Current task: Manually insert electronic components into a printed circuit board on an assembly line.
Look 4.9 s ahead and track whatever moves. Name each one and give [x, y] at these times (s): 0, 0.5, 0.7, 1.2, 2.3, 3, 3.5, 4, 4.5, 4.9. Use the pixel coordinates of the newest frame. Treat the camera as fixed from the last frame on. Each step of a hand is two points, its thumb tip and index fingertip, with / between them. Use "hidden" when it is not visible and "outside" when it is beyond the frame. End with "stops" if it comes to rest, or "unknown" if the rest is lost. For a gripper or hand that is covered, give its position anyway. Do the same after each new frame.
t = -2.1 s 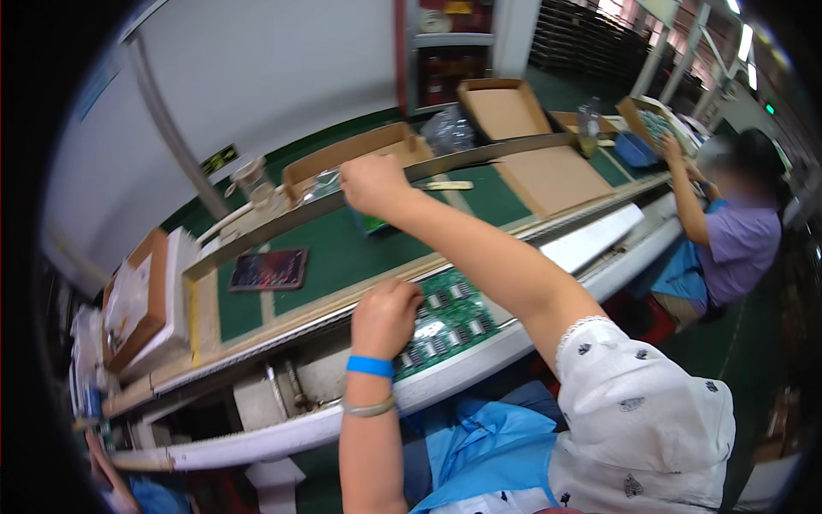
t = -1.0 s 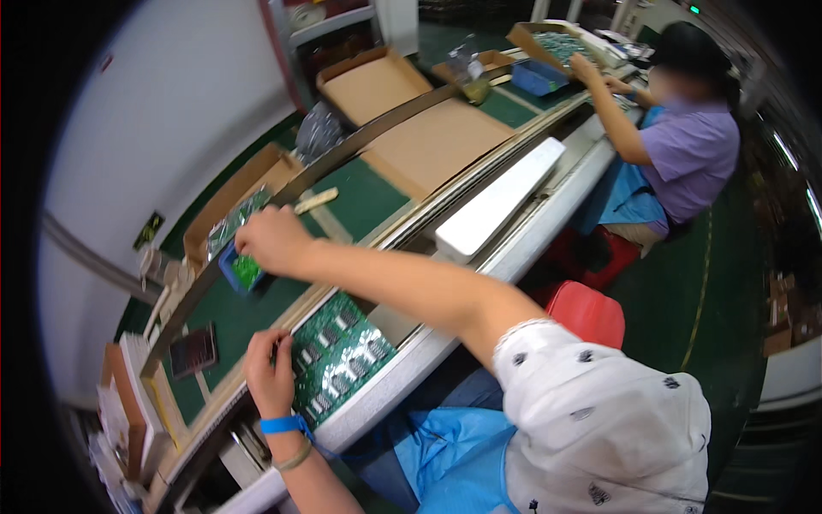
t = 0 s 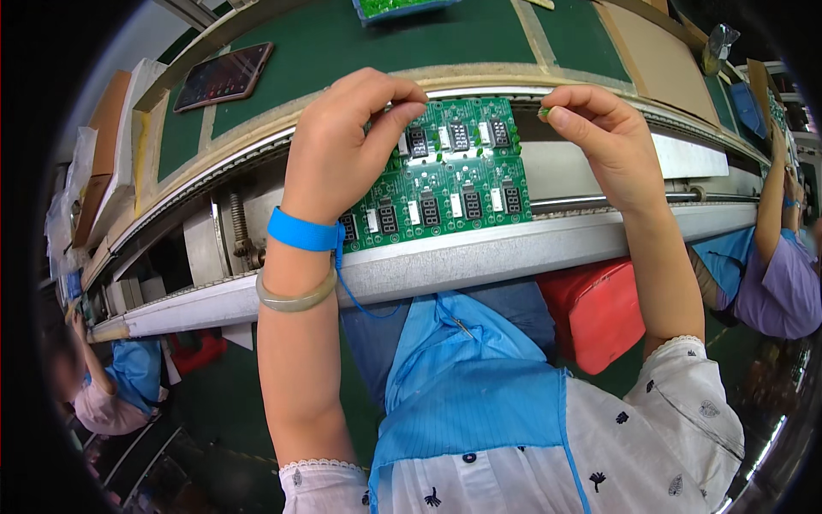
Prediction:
small green LED: [545, 114] [536, 163] [533, 179] [532, 190] hidden hidden hidden hidden hidden hidden
left hand: [414, 111]/[414, 100] [417, 113]/[421, 102] [418, 111]/[422, 101] [415, 114]/[417, 103] [446, 134]/[450, 112] [474, 196]/[494, 175] [468, 196]/[495, 167] [476, 195]/[494, 171] [393, 20]/[396, 16] outside
right hand: [555, 117]/[540, 100] [543, 170]/[535, 151] [542, 184]/[535, 159] [542, 191]/[531, 163] [551, 161]/[544, 144] [553, 161]/[547, 141] [552, 162]/[546, 142] [552, 163]/[545, 141] [505, 23]/[502, 21] outside

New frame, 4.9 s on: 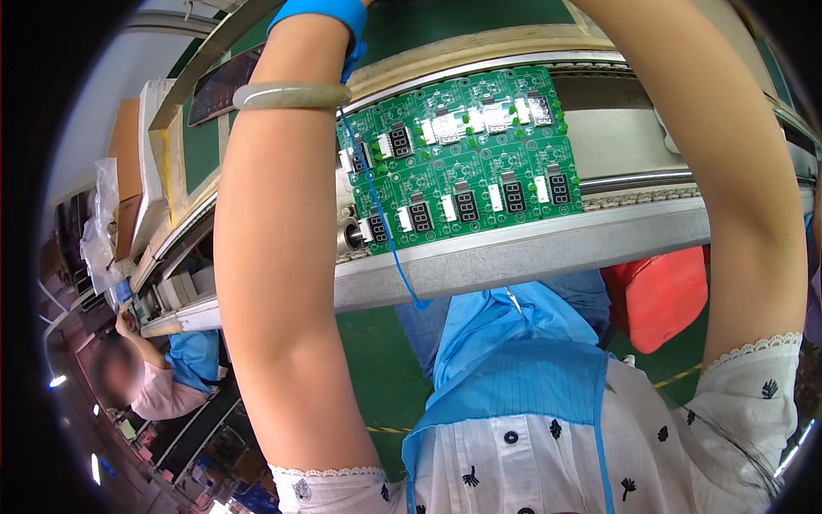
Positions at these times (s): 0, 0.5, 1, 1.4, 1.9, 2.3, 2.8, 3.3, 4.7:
small green LED: hidden hidden hidden [483, 79] [492, 126] [496, 170] [503, 179] [499, 184] hidden
small green LED: hidden hidden hidden [396, 107] [408, 130] [403, 138] [403, 142] [403, 144] [425, 160]
left hand: outside outside [353, 10]/outside [380, 120]/[387, 81] [392, 143]/[397, 118] [388, 153]/[398, 126] [390, 151]/[398, 130] [390, 153]/[396, 129] [415, 175]/[418, 147]
right hand: outside outside outside [496, 82]/[475, 64] [492, 132]/[486, 112] [501, 173]/[504, 156] [512, 183]/[517, 172] [507, 184]/[514, 176] [595, 72]/[593, 59]

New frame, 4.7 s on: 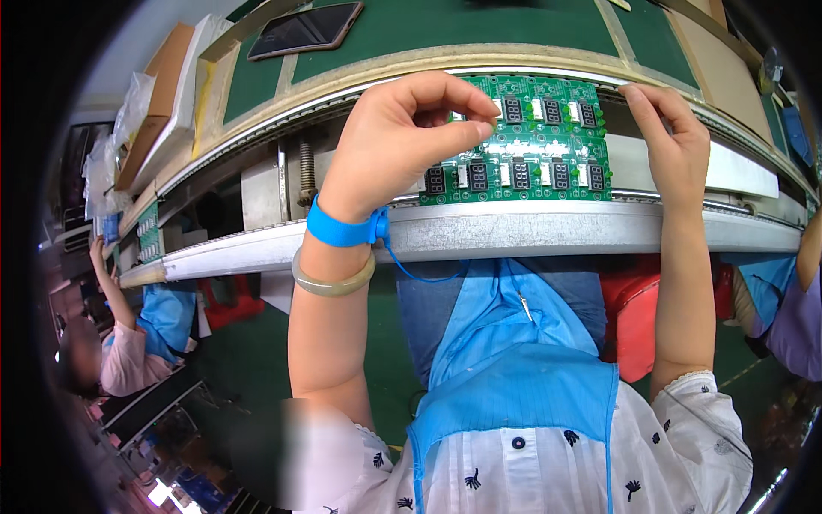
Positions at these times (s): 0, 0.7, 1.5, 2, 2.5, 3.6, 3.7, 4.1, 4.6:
small green LED: [495, 125] [495, 162] hidden hidden hidden hidden hidden hidden hidden
left hand: [483, 135]/[491, 113] [480, 164]/[513, 141] [480, 166]/[520, 142] [478, 167]/[516, 138] [480, 168]/[519, 140] [481, 169]/[519, 141] [482, 170]/[518, 140] [372, 129]/[365, 109] [427, 134]/[419, 105]
right hand: [629, 95]/[627, 86] [625, 105]/[620, 94] [619, 110]/[615, 98] [618, 111]/[613, 98] [616, 112]/[611, 99] [619, 110]/[621, 110] [620, 111]/[621, 109] [614, 112]/[608, 101] outside

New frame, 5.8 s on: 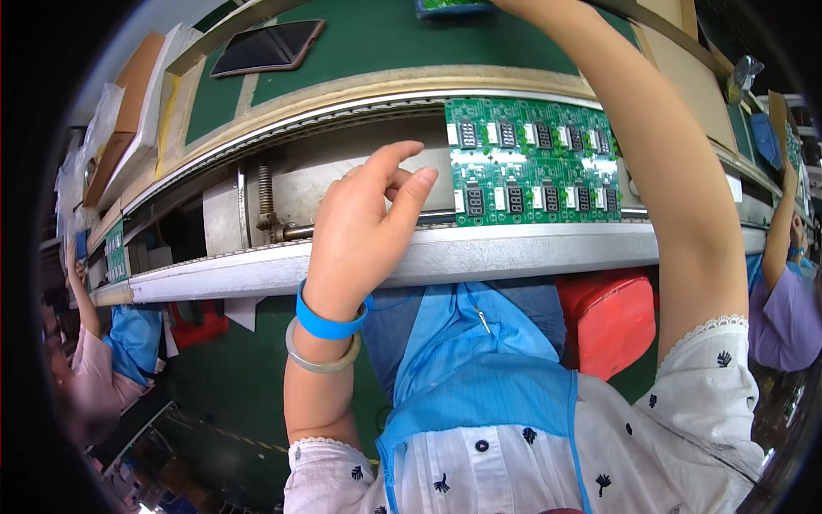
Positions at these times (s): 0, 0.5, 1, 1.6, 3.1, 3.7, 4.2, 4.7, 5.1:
green circuit board panel with digit displays: [541, 163] [541, 163] [541, 163] [541, 163] [542, 170] [705, 192] [744, 205] stops
small green LED: hidden [499, 41] [509, 152] [499, 189] hidden hidden hidden hidden hidden
left hand: [431, 175]/[418, 151] [411, 177]/[396, 160] [411, 173]/[393, 158] [407, 176]/[392, 155] [395, 173]/[387, 157] [377, 174]/[375, 159] stops
right hand: outside [508, 38]/[488, 25] [522, 157]/[504, 139] [512, 191]/[488, 179] [431, 236]/[443, 196] [612, 167]/[626, 174] [695, 162]/[698, 171] [673, 160]/[669, 171] [669, 164]/[667, 174]

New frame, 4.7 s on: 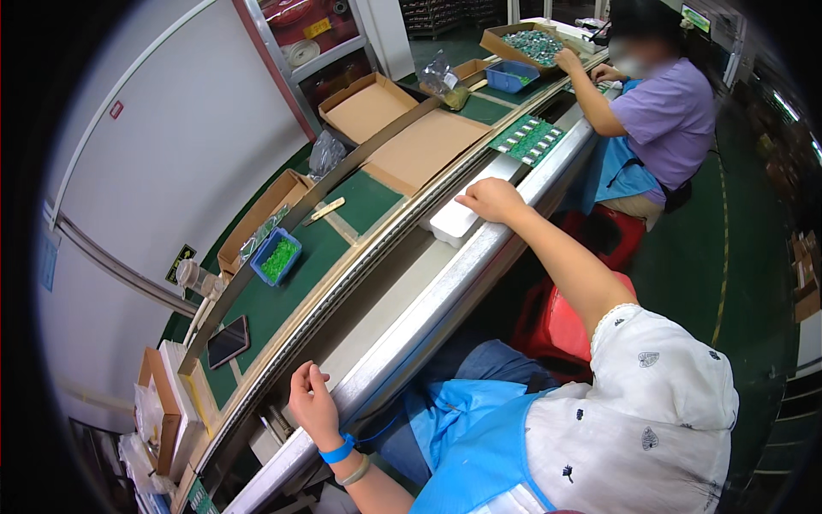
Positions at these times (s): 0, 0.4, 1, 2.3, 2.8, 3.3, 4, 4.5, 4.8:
green circuit board panel with digit displays: [200, 500] [200, 500] [200, 500] [205, 504] [215, 483] [237, 452] [263, 406] [264, 406] [279, 427]
left hand: [313, 367]/[311, 364] [312, 370]/[312, 366] [322, 361]/[319, 356] [225, 491]/[222, 494] [244, 460]/[239, 472] [275, 432]/[272, 443] [291, 400]/[277, 388] [285, 401]/[276, 395] [232, 443]/[235, 443]
right hand: [457, 199]/[471, 203] [459, 203]/[473, 206] [472, 192]/[491, 193] [497, 180]/[512, 173] [500, 176]/[516, 177] [495, 185]/[511, 186] [505, 188]/[509, 184] unknown

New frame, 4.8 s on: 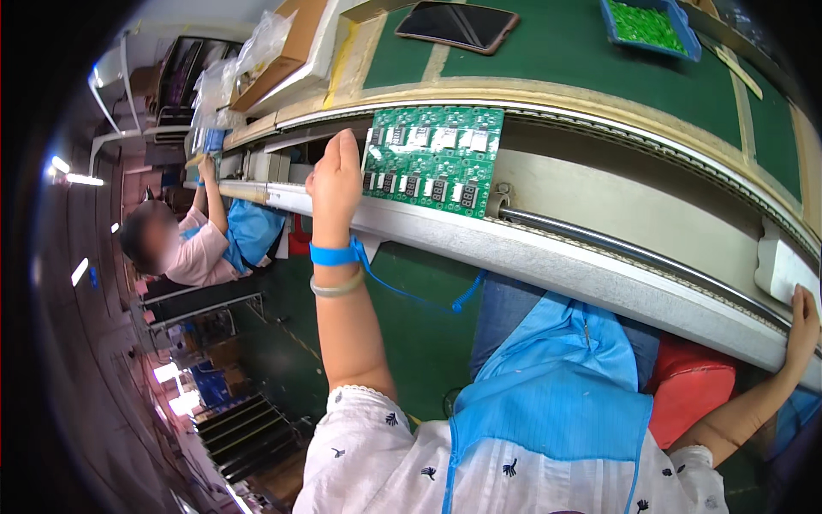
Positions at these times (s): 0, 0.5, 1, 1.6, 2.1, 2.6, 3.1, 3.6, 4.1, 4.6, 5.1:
green circuit board panel with digit displays: [432, 161] [543, 169] [647, 208] stops
small green LED: hidden hidden hidden hidden [673, 42] [659, 127] [654, 156] [645, 171] [644, 170] [645, 170] [658, 154]
left hand: [350, 132]/[356, 128] [439, 138]/[446, 119] [606, 99]/[597, 74] [619, 4]/[616, 7] [618, 33]/[618, 25] [591, 91]/[602, 77] [590, 105]/[602, 94] [600, 110]/[605, 101] [599, 107]/[606, 95] stops
right hand: [802, 297]/[802, 296] [808, 293]/[808, 288] [741, 96]/[738, 82] [658, 18]/[655, 20] [685, 48]/[677, 44] [664, 132]/[657, 119] [665, 160]/[660, 146] [660, 176]/[654, 163] [660, 174]/[653, 163] [662, 173]/[654, 162] [665, 157]/[665, 148]

